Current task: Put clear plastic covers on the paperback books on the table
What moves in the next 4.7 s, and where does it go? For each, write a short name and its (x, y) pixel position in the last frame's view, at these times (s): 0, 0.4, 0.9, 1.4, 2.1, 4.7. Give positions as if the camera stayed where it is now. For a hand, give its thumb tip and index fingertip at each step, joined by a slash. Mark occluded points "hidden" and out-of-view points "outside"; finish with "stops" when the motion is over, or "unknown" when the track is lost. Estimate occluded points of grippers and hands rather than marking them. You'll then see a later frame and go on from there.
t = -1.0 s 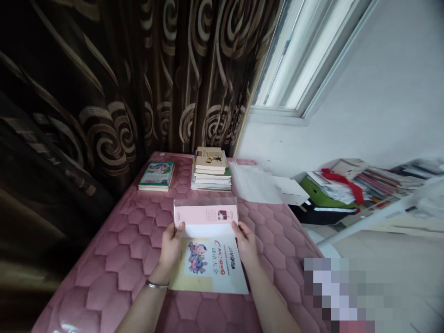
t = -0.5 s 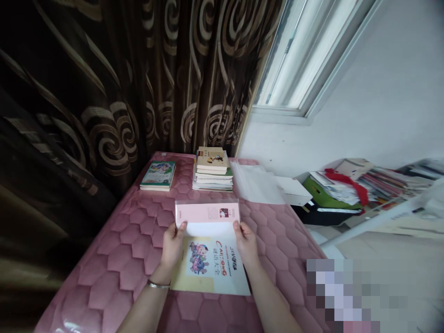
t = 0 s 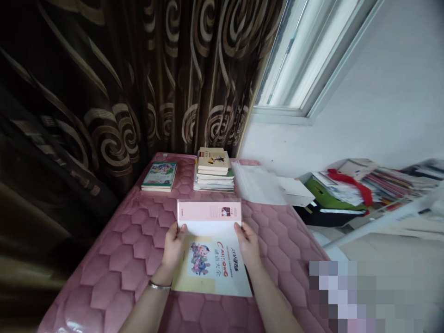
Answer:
clear plastic book cover: (209, 211) (210, 211) (210, 211) (210, 211) (210, 208) (177, 242)
left hand: (186, 225)/(187, 229) (186, 225)/(187, 229) (187, 224)/(187, 226) (187, 224)/(186, 228) (189, 223)/(189, 223) (207, 260)/(204, 237)

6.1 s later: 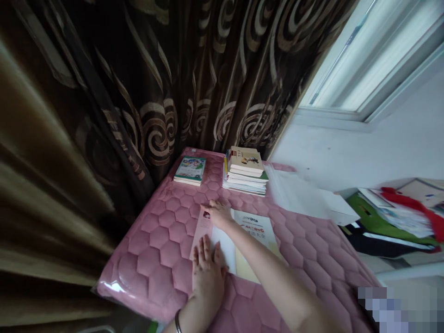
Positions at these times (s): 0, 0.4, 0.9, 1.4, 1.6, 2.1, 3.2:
pink paperback book: (236, 243) (235, 244) (235, 244) (235, 244) (236, 243) (238, 241) (262, 246)
clear plastic book cover: (206, 231) (205, 235) (205, 235) (205, 235) (206, 234) (208, 230) (261, 239)
left hand: (219, 265)/(215, 243) (202, 282)/(199, 259) (210, 278)/(202, 258) (205, 272)/(202, 262) (192, 251)/(191, 252) (196, 245)/(192, 243) (265, 256)/(261, 234)
right hand: (209, 212)/(201, 206) (211, 212)/(202, 206) (203, 231)/(194, 226) (210, 214)/(202, 208) (209, 210)/(203, 205) unknown

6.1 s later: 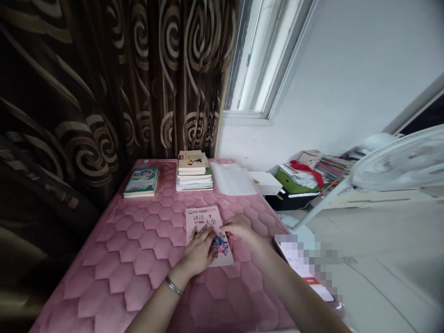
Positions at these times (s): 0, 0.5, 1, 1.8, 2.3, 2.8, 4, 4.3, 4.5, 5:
pink paperback book: (209, 235) (205, 202) (190, 226) (191, 229) (193, 229) (193, 230) (194, 244) (191, 244) stops
clear plastic book cover: (207, 229) (203, 199) (190, 226) (191, 229) (191, 208) (192, 204) (193, 213) stops
left hand: (215, 248)/(218, 234) (178, 202)/(189, 206) (171, 224)/(172, 219) (171, 230)/(177, 225) (169, 214)/(169, 216) (167, 210)/(166, 212) (163, 237)/(174, 227) (166, 237)/(178, 229) (166, 239)/(176, 228) (164, 230)/(171, 233)

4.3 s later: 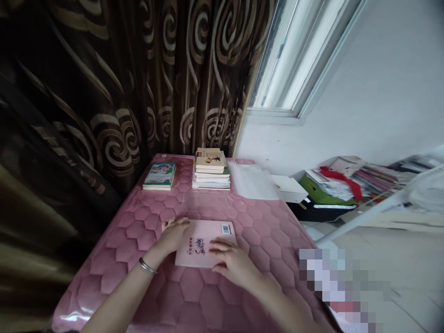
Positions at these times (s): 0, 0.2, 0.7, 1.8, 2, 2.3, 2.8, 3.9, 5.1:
clear plastic book cover: (207, 210) (207, 210) (207, 210) (208, 203) stops
left hand: (180, 232)/(192, 225) (181, 233)/(191, 224) (179, 224)/(186, 228) (188, 197)/(188, 195) unknown
right hand: (213, 268)/(206, 255) (214, 266)/(207, 255) (216, 242)/(213, 247) (201, 235)/(193, 223) (201, 233)/(193, 222) (201, 234)/(193, 224) (200, 239)/(192, 227) (223, 212)/(229, 204) (224, 215)/(233, 207)

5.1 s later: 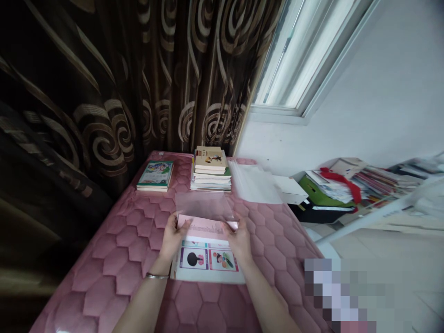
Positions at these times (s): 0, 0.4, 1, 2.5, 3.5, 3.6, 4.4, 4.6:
left hand: (189, 220)/(183, 212) (188, 220)/(183, 213) (187, 220)/(182, 214) (186, 218)/(183, 215) (189, 219)/(184, 213) (189, 219)/(184, 213) (189, 222)/(188, 222) (190, 221)/(188, 222)
right hand: (225, 222)/(235, 211) (225, 218)/(229, 219) (230, 220)/(229, 224) (231, 222)/(230, 227) (229, 225)/(226, 225) stops

